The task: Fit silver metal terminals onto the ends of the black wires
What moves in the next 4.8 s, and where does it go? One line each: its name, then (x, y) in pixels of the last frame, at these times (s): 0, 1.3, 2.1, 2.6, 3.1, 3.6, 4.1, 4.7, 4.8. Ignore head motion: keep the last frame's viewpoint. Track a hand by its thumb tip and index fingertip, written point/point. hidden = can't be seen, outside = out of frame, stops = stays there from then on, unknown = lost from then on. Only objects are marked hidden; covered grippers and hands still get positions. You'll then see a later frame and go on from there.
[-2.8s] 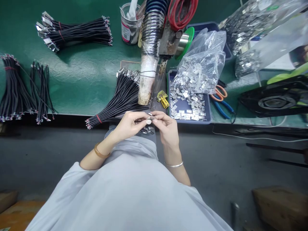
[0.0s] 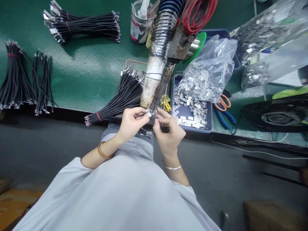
black wire: (140, 116) (140, 117) (139, 116) (140, 119) (142, 127) (139, 121) (139, 116) (141, 118) (142, 120)
silver metal terminal: (154, 113) (154, 114) (153, 114) (153, 119) (154, 126) (153, 120) (152, 114) (154, 115) (155, 118)
left hand: (150, 115)/(152, 117) (152, 117)/(153, 117) (154, 115)/(151, 117) (152, 120)/(151, 122) (152, 127)/(150, 132) (149, 121)/(148, 125) (150, 115)/(149, 119) (151, 118)/(150, 122) (151, 120)/(150, 124)
right hand: (156, 119)/(155, 123) (155, 118)/(154, 120) (154, 118)/(151, 120) (155, 121)/(152, 123) (157, 119)/(158, 123) (167, 121)/(168, 120) (154, 116)/(154, 121) (158, 119)/(157, 122) (171, 120)/(168, 121)

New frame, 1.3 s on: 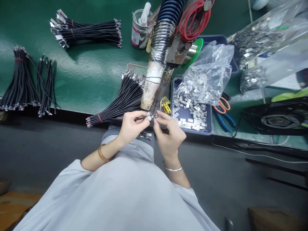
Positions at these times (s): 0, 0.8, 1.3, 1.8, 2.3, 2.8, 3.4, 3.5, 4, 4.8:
black wire: (141, 119) (140, 118) (140, 121) (142, 129) (140, 123) (140, 118) (141, 120) (142, 122) hidden hidden
silver metal terminal: (154, 116) (154, 116) (153, 121) (155, 128) (153, 122) (152, 116) (154, 117) (155, 120) hidden hidden
black wire: hidden hidden hidden hidden hidden hidden hidden hidden (141, 114) (139, 122)
silver metal terminal: hidden hidden hidden hidden hidden hidden hidden hidden (191, 105) (153, 119)
left hand: (152, 119)/(154, 119) (154, 117)/(152, 119) (152, 122)/(151, 124) (152, 129)/(151, 134) (149, 123)/(149, 126) (150, 117)/(149, 121) (151, 120)/(150, 124) (151, 122)/(150, 125) (144, 117)/(144, 119) (150, 122)/(149, 125)
right hand: (155, 120)/(154, 122) (154, 120)/(151, 121) (155, 123)/(152, 125) (157, 121)/(158, 125) (167, 123)/(168, 121) (155, 118)/(154, 123) (158, 121)/(157, 123) (171, 122)/(168, 123) (189, 106)/(192, 110) (154, 121)/(152, 123)

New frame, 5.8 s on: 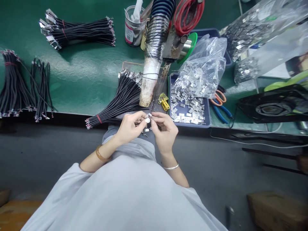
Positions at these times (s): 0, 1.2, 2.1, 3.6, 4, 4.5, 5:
black wire: (140, 121) (140, 114) (141, 116) (140, 120) (141, 117) stops
left hand: (149, 120)/(149, 123) (152, 115)/(151, 117) (151, 115)/(151, 117) (150, 121)/(151, 123) (150, 116)/(151, 118) stops
right hand: (151, 119)/(149, 120) (155, 119)/(154, 123) (154, 115)/(154, 118) (170, 119)/(170, 115) (155, 117)/(154, 119) (156, 115)/(155, 118) (154, 115)/(154, 118)

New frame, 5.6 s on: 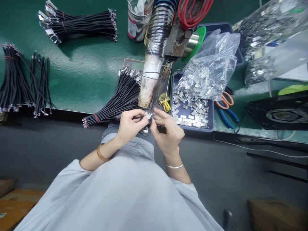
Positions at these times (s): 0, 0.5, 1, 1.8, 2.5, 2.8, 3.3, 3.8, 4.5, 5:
black wire: (139, 117) (139, 119) (135, 128) hidden hidden hidden hidden hidden hidden hidden
silver metal terminal: (152, 116) (152, 116) (144, 126) hidden hidden hidden hidden hidden hidden hidden
black wire: hidden hidden hidden (146, 120) (141, 123) (142, 124) (143, 124) (141, 123) (138, 118) (138, 116)
silver metal terminal: hidden hidden hidden (175, 120) (152, 117) (151, 119) (152, 119) (150, 119) (151, 117) (152, 115)
left hand: (149, 118)/(149, 121) (148, 119)/(149, 121) (144, 127)/(144, 129) (149, 125)/(152, 126) (150, 122)/(149, 126) (148, 123)/(150, 128) (148, 123)/(148, 129) (151, 126)/(149, 129) (150, 122)/(147, 122) (153, 117)/(150, 119)
right hand: (153, 119)/(152, 125) (156, 120)/(155, 123) (188, 112)/(192, 115) (176, 117)/(181, 123) (153, 121)/(152, 121) (152, 122)/(152, 123) (153, 122)/(153, 123) (151, 124)/(151, 126) (157, 125)/(156, 125) (155, 124)/(154, 128)

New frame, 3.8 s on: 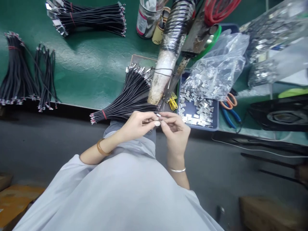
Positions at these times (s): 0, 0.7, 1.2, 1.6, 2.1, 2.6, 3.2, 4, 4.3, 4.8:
black wire: (150, 120) (147, 114) (147, 113) (147, 110) (147, 111) (148, 112) (148, 113) (149, 118) (151, 123) (146, 115)
silver metal terminal: (159, 116) (160, 114) (161, 112) (163, 109) (161, 110) (161, 111) (161, 111) (163, 119) (165, 122) (159, 112)
left hand: (160, 123)/(157, 126) (160, 119)/(156, 119) (163, 114)/(159, 116) (165, 112)/(159, 115) (163, 113)/(158, 115) (158, 113)/(155, 117) (158, 113)/(157, 117) (163, 122)/(158, 123) (161, 123)/(158, 130) (158, 114)/(154, 118)
right hand: (160, 121)/(159, 123) (167, 122)/(165, 122) (164, 121)/(163, 125) (165, 117)/(164, 123) (163, 119)/(162, 125) (163, 118)/(163, 122) (163, 117)/(163, 122) (165, 121)/(162, 123) (166, 114)/(168, 119) (161, 116)/(159, 118)

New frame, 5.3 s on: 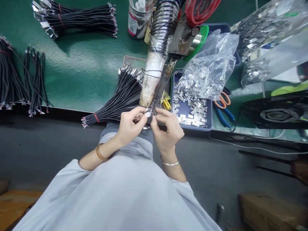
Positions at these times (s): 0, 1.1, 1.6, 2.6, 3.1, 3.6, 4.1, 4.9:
black wire: hidden (143, 111) (141, 113) (141, 121) (141, 123) (146, 121) (138, 121) (138, 116)
silver metal terminal: hidden hidden (179, 110) (152, 117) (153, 118) (154, 118) (150, 117) (152, 115)
left hand: (149, 114)/(148, 117) (142, 115)/(143, 116) (142, 118)/(145, 119) (152, 120)/(150, 124) (152, 121)/(150, 126) (150, 122)/(151, 127) (153, 123)/(148, 125) (155, 117)/(150, 120)
right hand: (154, 116)/(152, 119) (191, 105)/(196, 110) (179, 112)/(183, 113) (153, 119)/(152, 121) (156, 121)/(153, 122) (156, 121)/(152, 122) (153, 121)/(150, 121) (156, 122)/(154, 125)

